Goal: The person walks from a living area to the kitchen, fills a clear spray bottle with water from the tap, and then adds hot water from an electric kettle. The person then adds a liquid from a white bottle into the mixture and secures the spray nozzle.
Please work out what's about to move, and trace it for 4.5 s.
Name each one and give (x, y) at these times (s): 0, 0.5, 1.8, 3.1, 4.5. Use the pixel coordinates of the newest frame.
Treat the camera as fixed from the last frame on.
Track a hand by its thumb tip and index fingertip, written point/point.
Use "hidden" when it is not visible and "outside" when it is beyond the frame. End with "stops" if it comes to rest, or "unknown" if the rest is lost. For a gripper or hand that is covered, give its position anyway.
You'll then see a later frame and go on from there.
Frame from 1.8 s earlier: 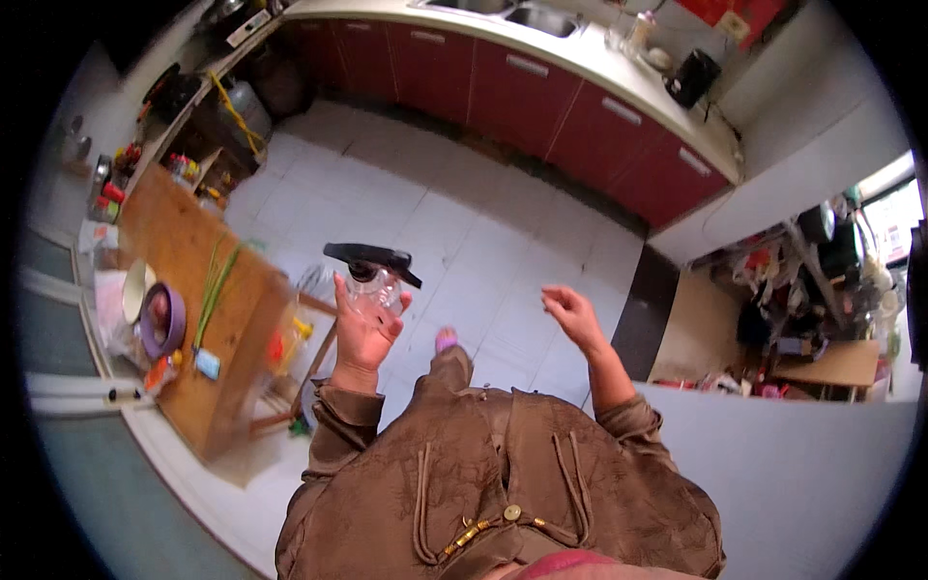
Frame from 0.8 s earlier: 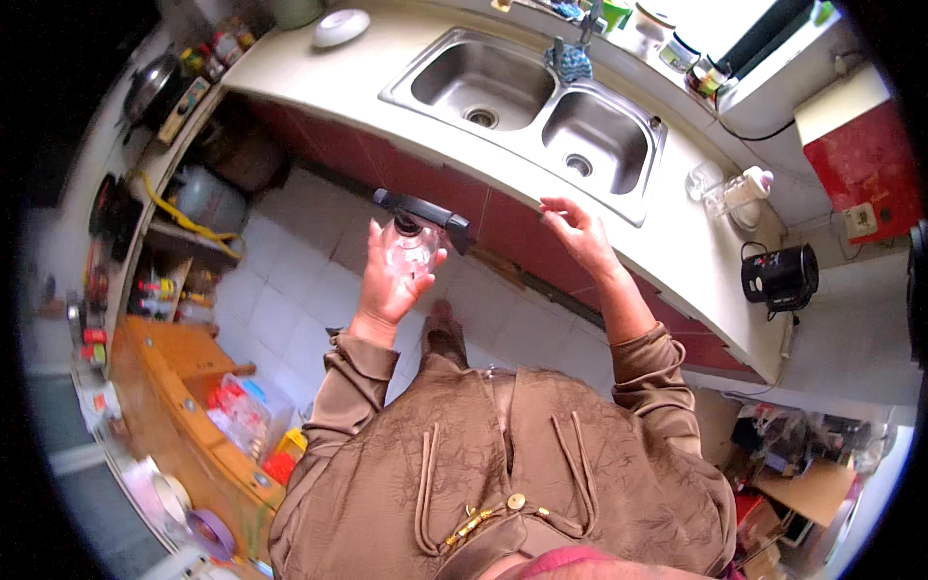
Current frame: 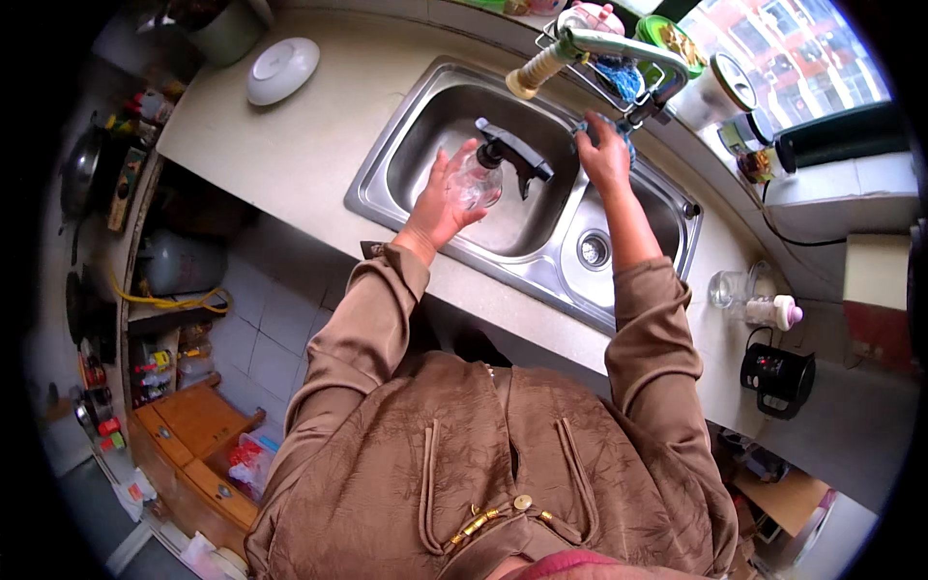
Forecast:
clear spray bottle: (476, 178) (510, 148) (512, 141) (492, 152) (474, 146)
black trigger spray nozzle: (512, 151) (559, 151) (563, 151) (581, 120) (548, 208)
left hand: (441, 151)/(475, 145) (490, 120)/(515, 127) (478, 130)/(480, 116) (491, 184)/(485, 147) (491, 161)/(474, 124)
right hand: (577, 137)/(586, 114) (494, 162)/(534, 130) (493, 153)/(536, 130) (558, 109)/(558, 106) (535, 212)/(532, 220)

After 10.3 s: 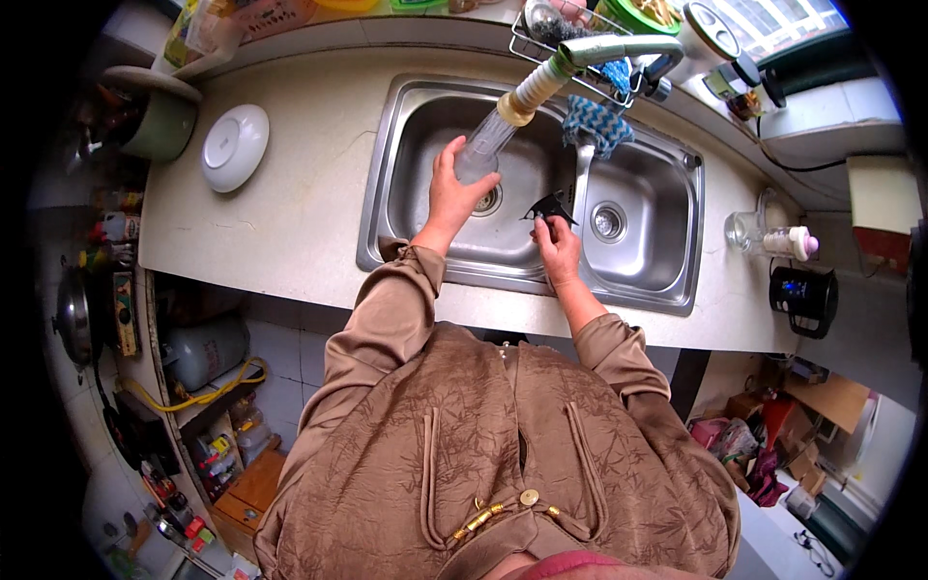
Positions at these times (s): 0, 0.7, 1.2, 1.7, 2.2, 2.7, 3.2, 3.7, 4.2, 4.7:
black trigger spray nozzle: (550, 209) (549, 209) (549, 209) (550, 208) (550, 208) (550, 208) (556, 199) (547, 131) (525, 151) (528, 152)
right hand: (538, 222)/(540, 224) (537, 222)/(540, 225) (537, 222)/(540, 225) (537, 222)/(540, 224) (537, 222)/(540, 224) (536, 223)/(540, 224) (543, 213)/(541, 214) (526, 142)/(525, 137) (509, 152)/(506, 149) (509, 149)/(495, 136)

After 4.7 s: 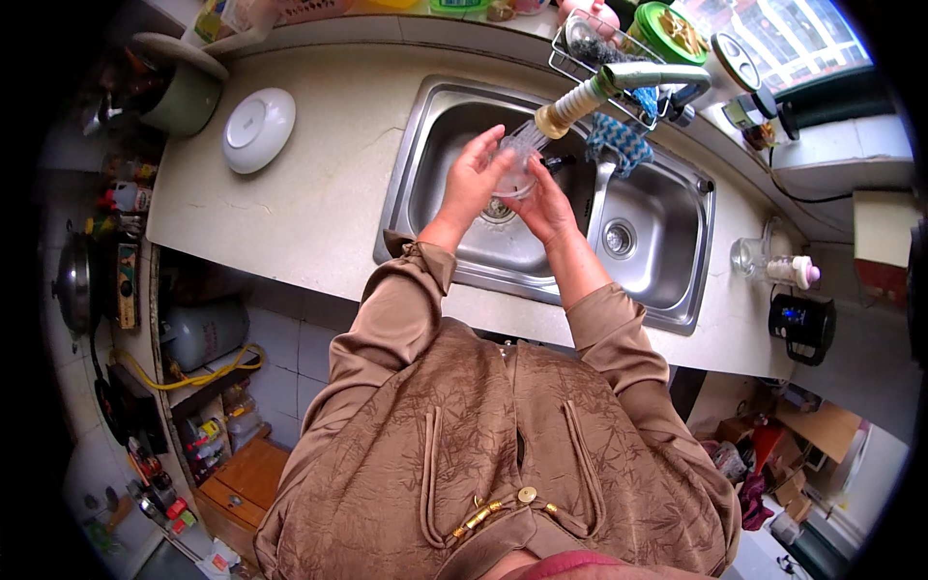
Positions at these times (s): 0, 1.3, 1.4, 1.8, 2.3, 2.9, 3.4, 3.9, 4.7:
black trigger spray nozzle: (552, 164) (555, 167) (555, 165) (554, 164) (550, 158) (552, 160) (553, 162) (557, 173) (574, 204)
left hand: (511, 156)/(499, 129) (501, 134)/(501, 119) (504, 136)/(501, 116) (526, 163)/(517, 137) (527, 167)/(513, 138) (523, 172)/(507, 146) (523, 170)/(504, 142) stops
right hand: (535, 159)/(521, 145) (542, 160)/(531, 147) (541, 159)/(528, 145) (539, 155)/(518, 145) (537, 168)/(543, 146) (541, 170)/(545, 165) (544, 180)/(548, 175) (544, 189)/(551, 182) (566, 214)/(570, 210)

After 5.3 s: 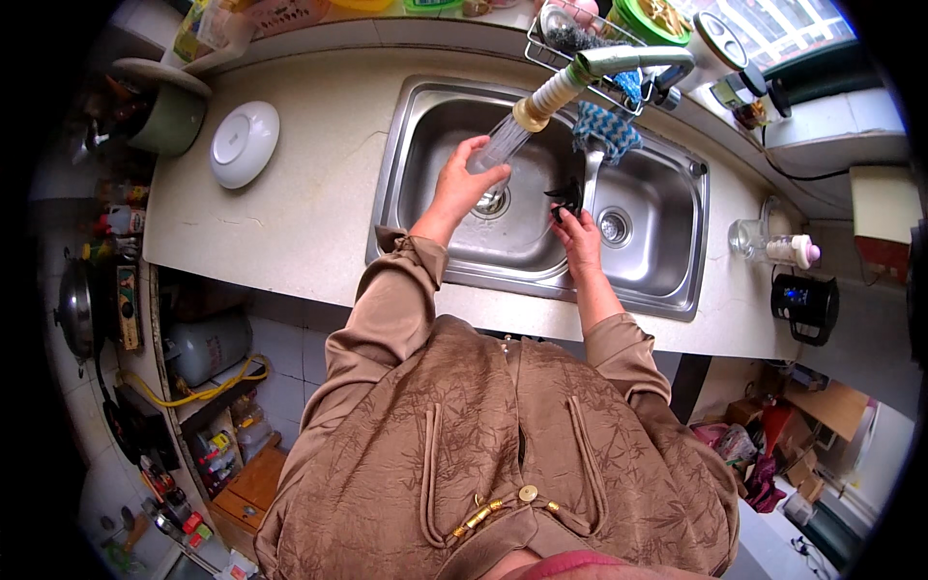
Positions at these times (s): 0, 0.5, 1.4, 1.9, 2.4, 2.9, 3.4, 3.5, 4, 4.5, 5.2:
black trigger spray nozzle: (567, 199) (567, 199) (566, 198) (565, 199) (566, 199) (564, 199) (565, 198) (565, 198) (566, 198) (547, 145) (583, 136)
right hand: (564, 210)/(564, 205) (564, 211)/(564, 205) (563, 212)/(563, 205) (562, 213)/(563, 206) (562, 213)/(563, 206) (562, 212)/(562, 206) (562, 212)/(562, 205) (562, 212)/(562, 205) (562, 209)/(563, 203) (539, 156)/(545, 149) (589, 149)/(595, 133)

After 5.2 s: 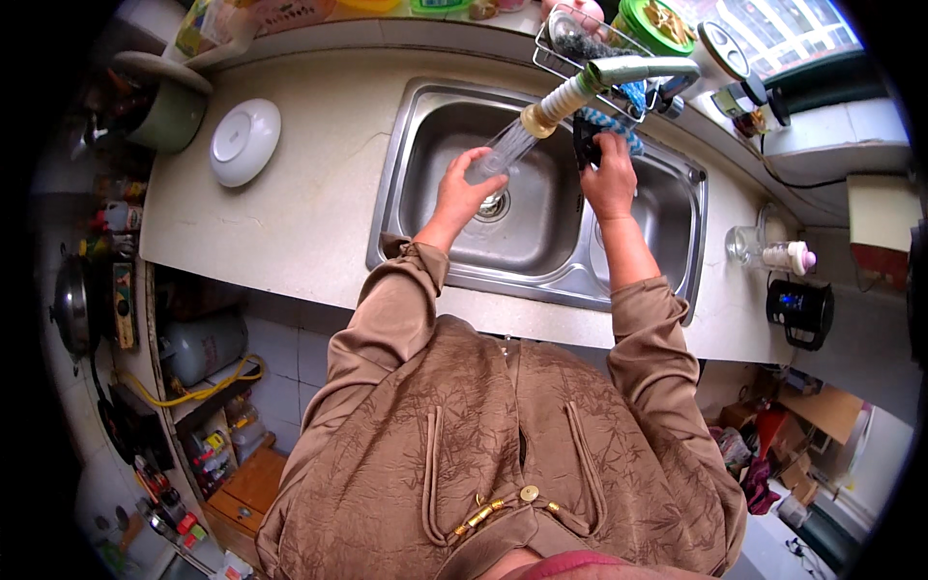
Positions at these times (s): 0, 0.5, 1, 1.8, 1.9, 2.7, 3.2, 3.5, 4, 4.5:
clear spray bottle: (486, 171) (482, 186) (495, 211) (521, 225) (521, 225) (537, 224) (548, 225) (553, 232) (573, 244) (574, 235)
black trigger spray nozzle: (586, 142) (618, 122) (633, 179) (613, 192) (609, 191) (574, 192) (591, 204) (596, 205) (626, 197) (631, 182)
left hand: (505, 181)/(488, 152) (498, 196)/(485, 165) (515, 225)/(505, 192) (537, 240)/(529, 205) (538, 240)/(529, 206) (562, 241)/(553, 192) (564, 245)/(554, 190) (572, 244)/(565, 194) (554, 214)/(586, 221) (554, 223)/(558, 207)
right hand: (591, 155)/(598, 140) (608, 126)/(627, 120) (616, 183)/(609, 172) (577, 199)/(591, 182) (573, 200)/(587, 182) (551, 228)/(556, 194) (568, 239)/(570, 207) (573, 239)/(576, 207) (612, 235)/(610, 200) (605, 221)/(619, 198)

